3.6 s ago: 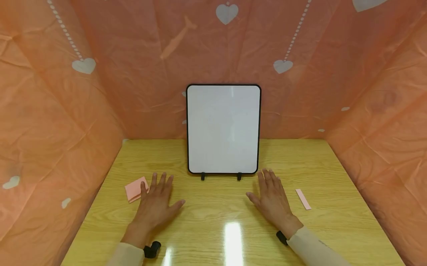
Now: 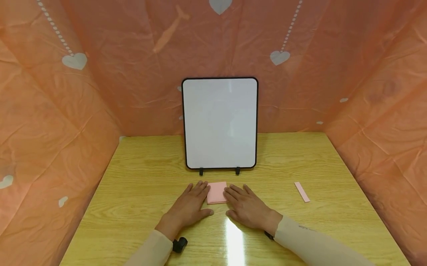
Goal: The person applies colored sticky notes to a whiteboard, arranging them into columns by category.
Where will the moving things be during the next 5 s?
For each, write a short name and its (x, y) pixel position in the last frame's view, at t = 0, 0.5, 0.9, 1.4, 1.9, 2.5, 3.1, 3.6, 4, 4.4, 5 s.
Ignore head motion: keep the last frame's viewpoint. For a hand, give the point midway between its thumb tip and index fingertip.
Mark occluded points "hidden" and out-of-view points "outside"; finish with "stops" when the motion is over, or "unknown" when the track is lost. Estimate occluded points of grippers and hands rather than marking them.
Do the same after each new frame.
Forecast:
right hand: (222, 203) (222, 203) (220, 202) (216, 200) (218, 197) stops

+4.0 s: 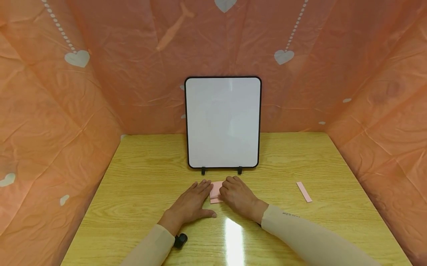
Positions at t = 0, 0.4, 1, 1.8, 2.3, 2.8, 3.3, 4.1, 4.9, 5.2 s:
single pink square sticky note: (219, 189) (219, 188) (219, 188) (219, 185) (219, 182) (219, 181) (219, 177) (219, 172) (215, 133) (211, 123)
right hand: (219, 197) (220, 196) (219, 195) (220, 191) (219, 185) (219, 180) (219, 173) (221, 167) (215, 139) (212, 129)

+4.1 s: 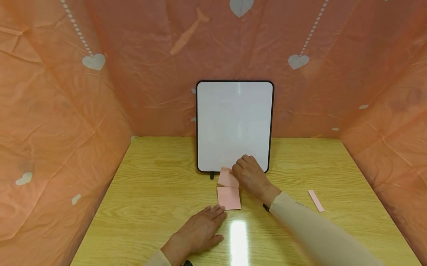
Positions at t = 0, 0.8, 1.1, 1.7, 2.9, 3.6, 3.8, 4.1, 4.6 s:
single pink square sticky note: (229, 177) (225, 138) (222, 127) (220, 120) (220, 124) stops
right hand: (231, 172) (226, 143) (223, 133) (220, 126) (221, 130) stops

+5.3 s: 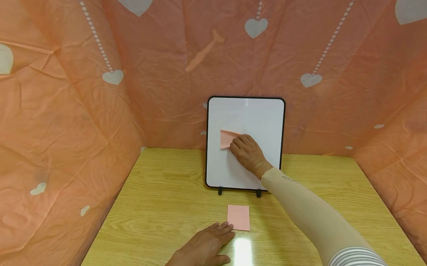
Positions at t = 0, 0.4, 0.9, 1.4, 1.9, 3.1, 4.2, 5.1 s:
right hand: (230, 147) (228, 145) (228, 139) (229, 137) stops

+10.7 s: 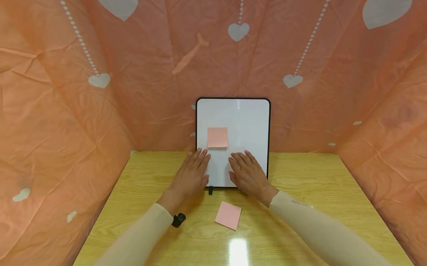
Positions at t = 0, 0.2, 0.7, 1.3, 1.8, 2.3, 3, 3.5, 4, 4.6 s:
left hand: (206, 166) (208, 175) (212, 202) (219, 220) (217, 223) (216, 225) (216, 228) unknown
right hand: (228, 164) (229, 176) (230, 208) (228, 223) (228, 225) unknown

